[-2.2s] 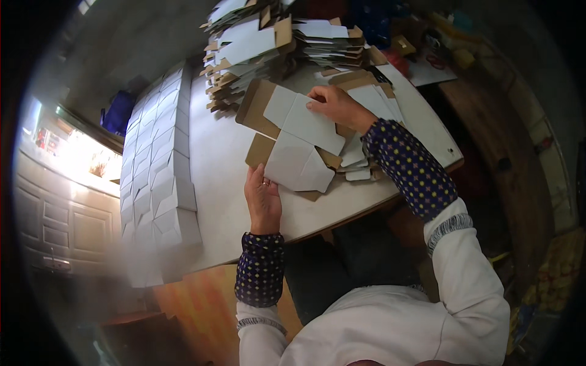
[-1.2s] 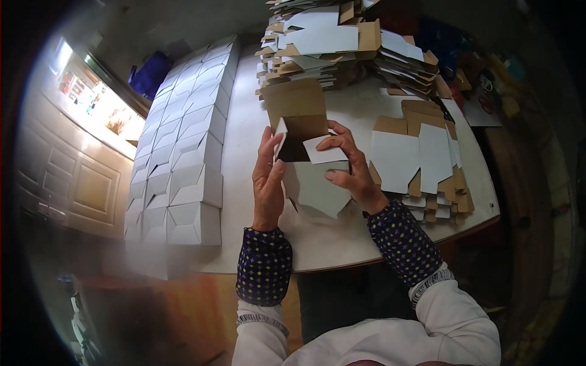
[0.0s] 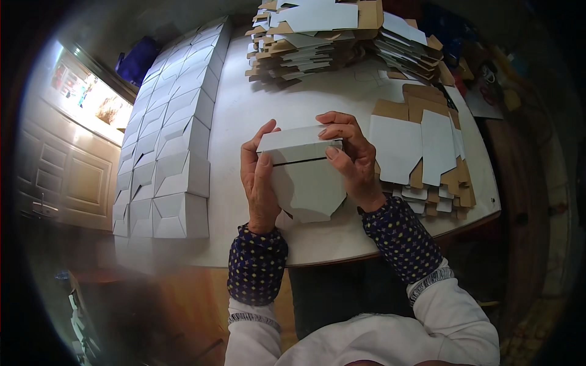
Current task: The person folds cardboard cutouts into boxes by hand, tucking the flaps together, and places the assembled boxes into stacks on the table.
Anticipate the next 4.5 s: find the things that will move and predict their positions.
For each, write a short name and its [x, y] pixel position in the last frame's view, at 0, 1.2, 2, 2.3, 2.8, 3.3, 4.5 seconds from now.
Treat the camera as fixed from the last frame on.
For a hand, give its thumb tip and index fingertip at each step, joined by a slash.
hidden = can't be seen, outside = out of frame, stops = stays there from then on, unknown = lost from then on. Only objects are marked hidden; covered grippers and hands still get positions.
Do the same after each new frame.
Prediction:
left hand: [270, 155]/[270, 129] [258, 146]/[279, 150] [250, 151]/[258, 120] [269, 148]/[267, 120] [281, 158]/[274, 127] [274, 159]/[273, 127] [284, 163]/[258, 118]
right hand: [329, 157]/[320, 139] [338, 123]/[307, 117] [352, 139]/[340, 108] [323, 154]/[332, 109] [320, 155]/[310, 127] [318, 159]/[312, 124] [323, 152]/[320, 110]

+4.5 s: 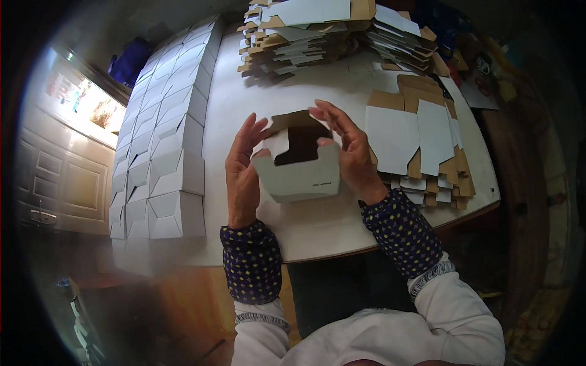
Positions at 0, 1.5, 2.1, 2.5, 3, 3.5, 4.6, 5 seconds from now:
left hand: [280, 157]/[252, 113] [261, 151]/[260, 120] [270, 151]/[261, 119] [275, 154]/[266, 122] [273, 151]/[275, 119] [287, 157]/[293, 130] [280, 147]/[277, 124] [283, 151]/[277, 124]
right hand: [319, 145]/[315, 102] [315, 153]/[316, 115] [319, 147]/[318, 119] [308, 152]/[306, 122] [316, 147]/[307, 118] [310, 158]/[295, 137] [315, 145]/[306, 126] [312, 145]/[306, 120]

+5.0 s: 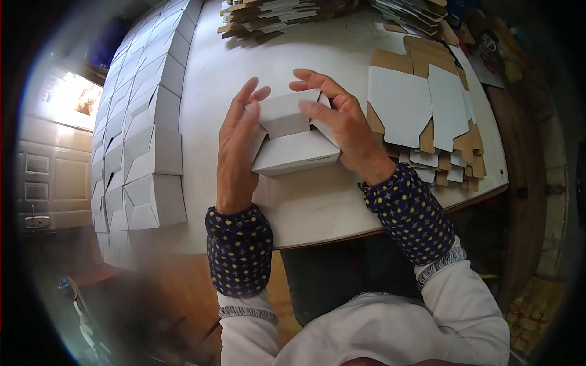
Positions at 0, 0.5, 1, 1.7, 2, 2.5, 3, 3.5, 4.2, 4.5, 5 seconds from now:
white cardboard box: [293, 135] [292, 136] [288, 141] [272, 161] [239, 224] [176, 261] [156, 251] [160, 254] stops
left hand: [267, 117]/[260, 86] [264, 110]/[264, 89] [240, 108]/[255, 93] [304, 180]/[245, 151] [278, 216]/[230, 205] [195, 252]/[156, 254] [183, 245]/[140, 266] [176, 260]/[150, 266] [169, 261]/[146, 268] [228, 283]/[229, 268] [299, 297]/[291, 278]
right hand: [302, 109]/[294, 80] [300, 110]/[287, 86] [304, 112]/[288, 96] [310, 113]/[284, 112] [271, 167]/[240, 163] [260, 183]/[240, 180] [265, 173]/[245, 179] [266, 170]/[248, 178] [254, 180]/[242, 184] [275, 215]/[252, 205] [506, 335]/outside

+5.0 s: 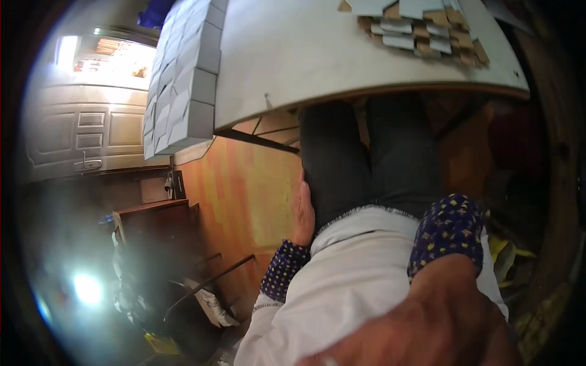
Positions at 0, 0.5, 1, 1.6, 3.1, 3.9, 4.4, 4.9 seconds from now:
white cardboard box: [407, 5] [407, 5] [407, 5] [407, 5] outside [272, 1] [282, 6] [283, 15]
left hand: [304, 187]/[304, 173] [305, 183]/[302, 168] [306, 182]/[301, 167] [317, 184]/[309, 165] [342, 1]/outside [261, 11]/[253, 2] [258, 12]/outside [241, 12]/outside
right hand: [539, 199]/[475, 250] [529, 190]/[506, 212] [512, 212]/[472, 240] [523, 274]/[489, 293] outside [280, 5]/outside [284, 13]/outside [285, 5]/outside

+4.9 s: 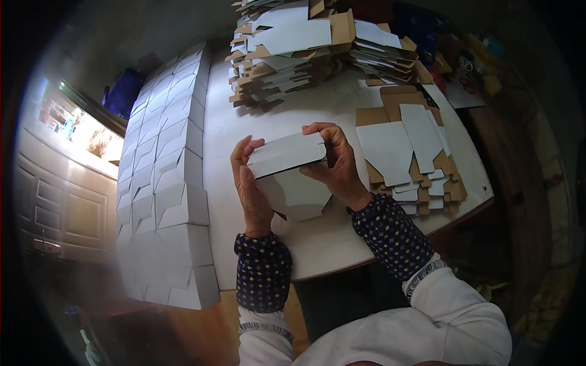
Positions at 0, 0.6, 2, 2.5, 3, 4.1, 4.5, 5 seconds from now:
left hand: [246, 168]/[257, 142] [254, 161]/[264, 137] [264, 163]/[261, 163] [270, 171]/[268, 138] [266, 160]/[261, 139] [278, 167]/[275, 138] [275, 173]/[284, 146] [279, 180]/[290, 152]
right hand: [301, 170]/[313, 143] [312, 151]/[306, 139] [331, 127]/[313, 123] [320, 158]/[309, 123] [317, 169]/[319, 116] [308, 161]/[305, 145] [304, 171]/[299, 154] [303, 181]/[291, 154]

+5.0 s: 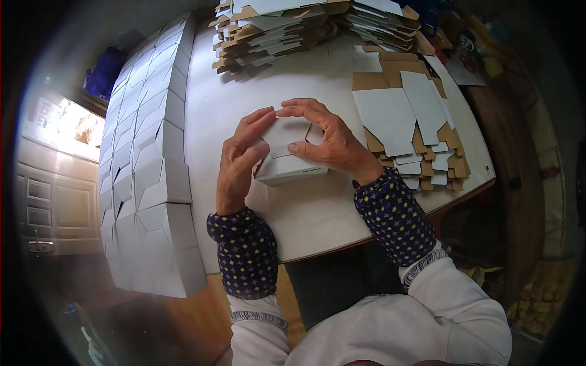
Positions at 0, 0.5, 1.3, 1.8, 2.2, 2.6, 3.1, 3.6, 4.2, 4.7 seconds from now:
white cardboard box: [288, 150] [290, 152] [289, 147] [287, 143] [285, 132] [230, 118] stops
white cardboard box: [398, 110] [398, 110] [398, 110] [398, 110] [398, 110] [396, 107] [357, 119] [300, 87] [291, 98] [282, 103]
left hand: [265, 148]/[277, 117] [275, 152]/[277, 117] [259, 126]/[259, 106] [241, 123]/[244, 99] [286, 146]/[278, 112] [294, 137]/[287, 110] [333, 139]/[318, 113] [266, 133]/[267, 113] [276, 128]/[250, 97] [272, 131]/[239, 91]
right hand: [293, 150]/[278, 119] [300, 149]/[278, 124] [294, 133]/[289, 97] [301, 123]/[306, 87] [376, 140]/[390, 113] [410, 111]/[430, 95] [385, 108]/[405, 96] [382, 71]/[356, 54] [288, 156]/[312, 73] [322, 145]/[300, 90]

